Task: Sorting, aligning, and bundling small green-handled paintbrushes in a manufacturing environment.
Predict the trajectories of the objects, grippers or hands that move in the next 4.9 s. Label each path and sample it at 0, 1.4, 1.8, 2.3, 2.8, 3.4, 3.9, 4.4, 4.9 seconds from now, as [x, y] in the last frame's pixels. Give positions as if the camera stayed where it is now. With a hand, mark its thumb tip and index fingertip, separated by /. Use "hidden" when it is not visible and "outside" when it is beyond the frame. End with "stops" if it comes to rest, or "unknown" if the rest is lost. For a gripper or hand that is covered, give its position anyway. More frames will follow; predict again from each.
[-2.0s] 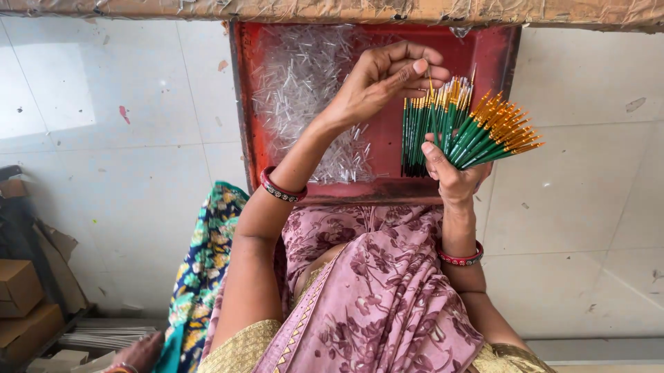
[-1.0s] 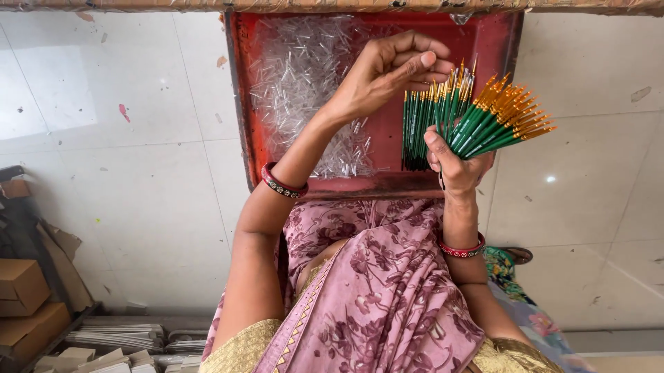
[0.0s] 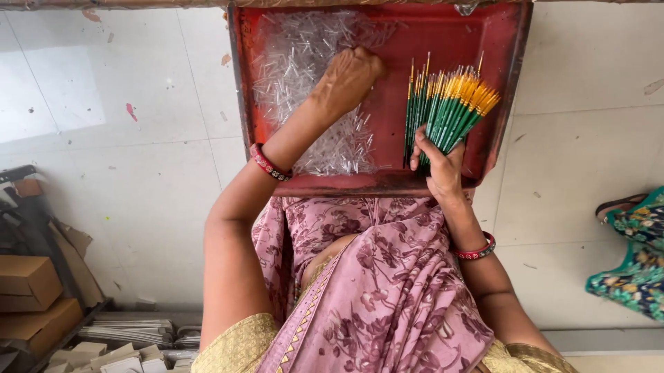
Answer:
bundle of green paintbrushes: [454, 116] [485, 129] [463, 126] [485, 110] [482, 119] [479, 112] [478, 127] [431, 121] [424, 100]
single green paintbrush: hidden [434, 112] [427, 104] [399, 129] [399, 129] [399, 129] [399, 129] [399, 129] hidden
single green paintbrush: hidden hidden hidden hidden hidden hidden [431, 114] [392, 89] hidden
left hand: [373, 76]/[375, 71] [420, 52]/[436, 44] [421, 65]/[425, 57] [419, 72]/[423, 61] [427, 71]/[434, 66] [413, 76]/[416, 65] [422, 66]/[432, 62] [389, 41]/[381, 46] [356, 42]/[358, 34]
right hand: [419, 135]/[420, 133] [430, 138]/[438, 131] [424, 132]/[426, 131] [434, 129]/[446, 117] [425, 136]/[432, 125] [433, 125]/[437, 118] [425, 134]/[434, 130] [408, 117]/[416, 116] [403, 123]/[403, 123]

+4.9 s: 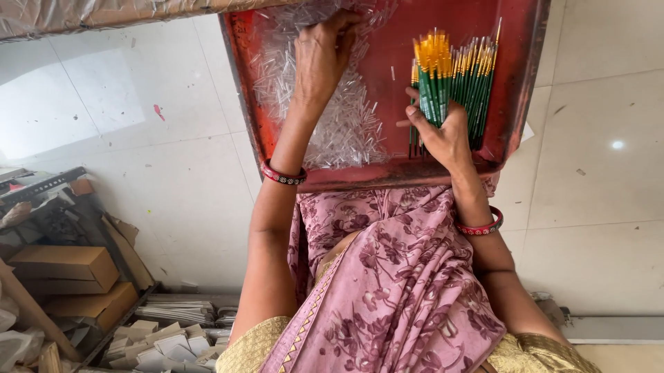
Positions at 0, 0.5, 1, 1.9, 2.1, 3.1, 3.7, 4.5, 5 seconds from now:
bundle of green paintbrushes: [435, 83] [457, 82] [512, 87] [492, 99] [467, 100] [491, 101] [494, 84] [441, 99] [491, 89]
left hand: [356, 26]/[358, 18] [357, 34]/[361, 34] [355, 56]/[354, 52] [414, 34]/[432, 24] [416, 43]/[423, 35] [422, 50]/[434, 43] [415, 60]/[415, 46] [414, 44]/[416, 36] [419, 60]/[424, 46]
right hand: [412, 109]/[413, 109] [424, 102]/[425, 92] [466, 95]/[463, 96] [430, 114]/[441, 102] [422, 109]/[430, 103] [431, 113]/[436, 106] [442, 101]/[444, 91] [416, 111]/[423, 99] [440, 106]/[445, 100]

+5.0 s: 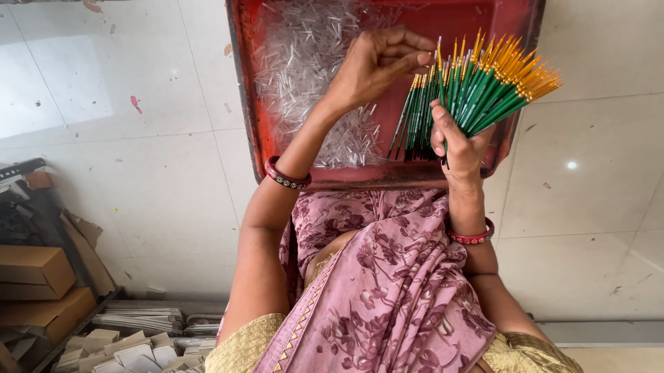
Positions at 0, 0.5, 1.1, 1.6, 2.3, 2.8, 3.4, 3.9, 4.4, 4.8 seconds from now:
bundle of green paintbrushes: [490, 93] [487, 103] [480, 98] [483, 93] [489, 90] [497, 91] [487, 109] [491, 92] [490, 104] [436, 93]
single green paintbrush: hidden hidden hidden hidden hidden [445, 103] [432, 103] [367, 117] [383, 115] [383, 115]
single green paintbrush: hidden hidden hidden hidden hidden hidden hidden [450, 81] [435, 100] [402, 61]
left hand: [422, 61]/[427, 48] [427, 50]/[436, 46] [418, 34]/[412, 29] [377, 14]/[382, 20] [388, 50]/[393, 40] [409, 66]/[408, 55] [423, 58]/[433, 51] [413, 64]/[421, 43] [415, 41]/[433, 32] [399, 18]/[399, 1]
right hand: [440, 108]/[445, 102] [432, 117]/[439, 109] [437, 105]/[439, 108] [445, 102]/[442, 101] [444, 104]/[451, 94] [445, 103]/[441, 105] [429, 117]/[440, 108] [440, 103]/[443, 100] [431, 116]/[446, 106] [418, 90]/[429, 91]

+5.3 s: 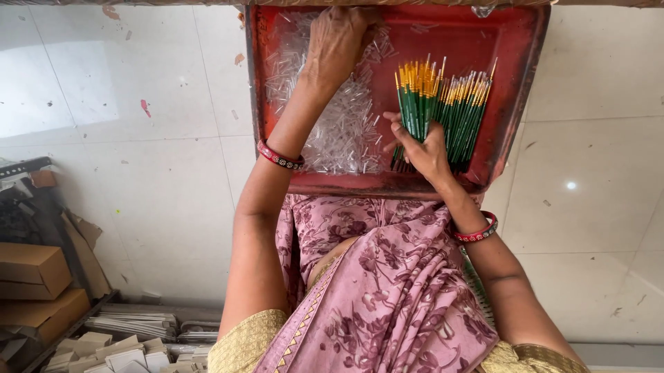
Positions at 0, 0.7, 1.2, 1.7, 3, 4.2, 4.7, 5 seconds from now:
bundle of green paintbrushes: [418, 104] [470, 83] [501, 88] [494, 111] [492, 116] [495, 106] [494, 114] [447, 108]
single green paintbrush: hidden hidden hidden [441, 101] [397, 115] stops
left hand: [373, 26]/[376, 17] [387, 42]/[388, 42] [377, 48]/[375, 40] [429, 56]/[443, 50] [427, 46]/[443, 41] [425, 57]/[434, 49] [428, 49]/[440, 45] [421, 62]/[422, 37]
right hand: [399, 124]/[393, 124] [436, 101]/[431, 96] [464, 97]/[460, 91] [438, 123]/[447, 114] [434, 126]/[442, 120] [442, 121]/[450, 114] [438, 125]/[443, 117] [425, 115]/[434, 107]

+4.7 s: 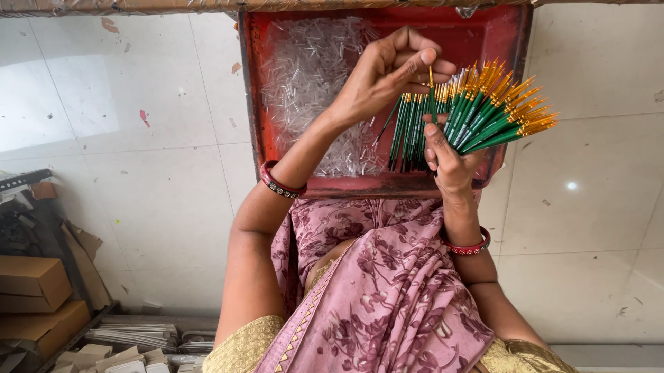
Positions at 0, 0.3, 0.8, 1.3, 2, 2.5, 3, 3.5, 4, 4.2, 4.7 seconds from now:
bundle of green paintbrushes: [488, 114] [441, 109] [486, 106] [485, 117] [468, 103] [485, 99] [488, 113] [451, 114] [486, 112] [486, 117] [438, 110]
single green paintbrush: hidden hidden hidden hidden hidden hidden [437, 125] [409, 124] [381, 123] stops
left hand: [421, 50]/[433, 47] [415, 63]/[416, 40] [422, 71]/[429, 56] [423, 64]/[432, 59] [359, 91]/[358, 86] [372, 66]/[378, 62] [420, 67]/[436, 64] [419, 73]/[423, 59] [423, 69]/[438, 59] [423, 55]/[442, 50] [417, 67]/[423, 44]
right hand: [433, 126]/[438, 118] [420, 116]/[429, 108] [439, 119]/[444, 110] [433, 128]/[435, 119] [444, 112]/[449, 115] [443, 113]/[441, 111] [431, 126]/[443, 123] [422, 113]/[431, 109] [437, 123]/[442, 115] [432, 130]/[438, 123] [421, 115]/[433, 111]

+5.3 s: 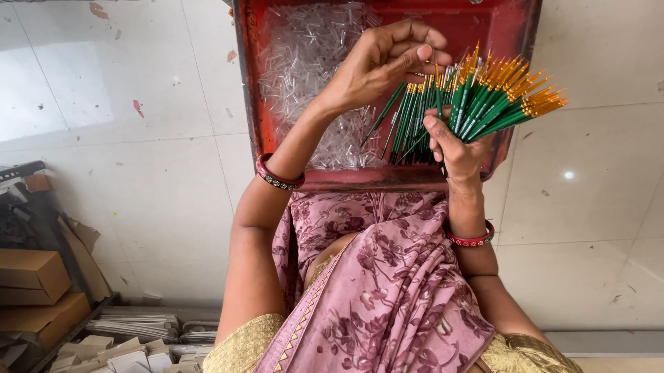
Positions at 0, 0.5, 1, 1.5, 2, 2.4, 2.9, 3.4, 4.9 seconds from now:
bundle of green paintbrushes: [490, 104] [471, 106] [489, 90] [488, 105] [456, 106] [458, 109] [442, 107] [426, 107] [489, 109]
left hand: [426, 52]/[440, 42] [429, 58]/[433, 48] [417, 63]/[427, 53] [425, 44]/[438, 39] [404, 61]/[402, 34] [391, 129]/[384, 92] [386, 90]/[382, 86] [359, 38]/[363, 26] [422, 53]/[440, 43]
right hand: [432, 117]/[435, 115] [429, 111]/[436, 107] [447, 102]/[446, 93] [435, 119]/[445, 111] [432, 107]/[433, 108] [429, 120]/[424, 127] [417, 125]/[410, 126] [404, 133]/[397, 129] [433, 121]/[443, 114]

